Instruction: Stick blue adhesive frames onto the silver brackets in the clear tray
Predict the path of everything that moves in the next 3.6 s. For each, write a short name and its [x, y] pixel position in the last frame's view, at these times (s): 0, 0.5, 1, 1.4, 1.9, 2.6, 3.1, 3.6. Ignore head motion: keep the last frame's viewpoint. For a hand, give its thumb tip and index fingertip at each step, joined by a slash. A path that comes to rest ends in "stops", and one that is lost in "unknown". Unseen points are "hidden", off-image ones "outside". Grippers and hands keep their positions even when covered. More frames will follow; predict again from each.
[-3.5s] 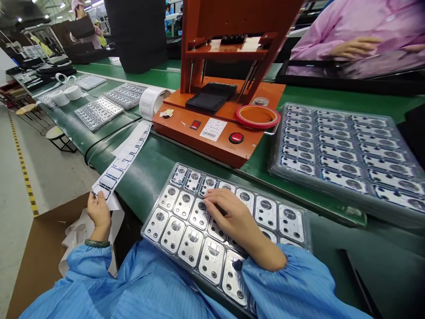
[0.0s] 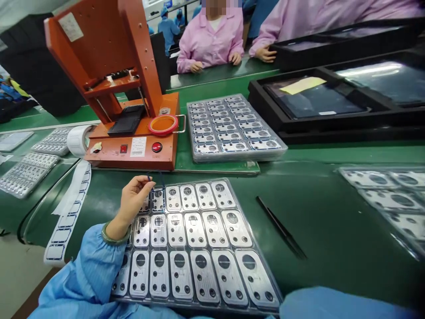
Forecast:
blue adhesive frame: [156, 182] [160, 189] [160, 193] [162, 189] [170, 180] [163, 195] [172, 198] [173, 199]
left hand: [153, 183]/[150, 180] [157, 188]/[155, 184] [156, 190]/[155, 185] [158, 192]/[157, 185] [144, 181]/[146, 174] [160, 196]/[156, 202] [167, 202]/[167, 204] [168, 202]/[168, 206]

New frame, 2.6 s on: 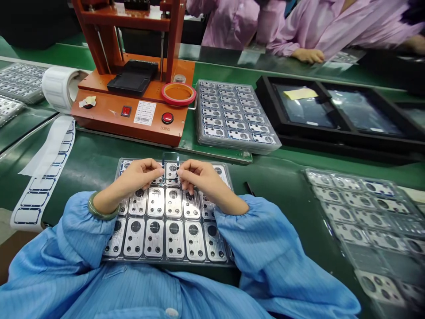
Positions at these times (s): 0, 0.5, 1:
left hand: [166, 169]/[159, 174] [169, 176]/[167, 178] [170, 177]/[168, 180]

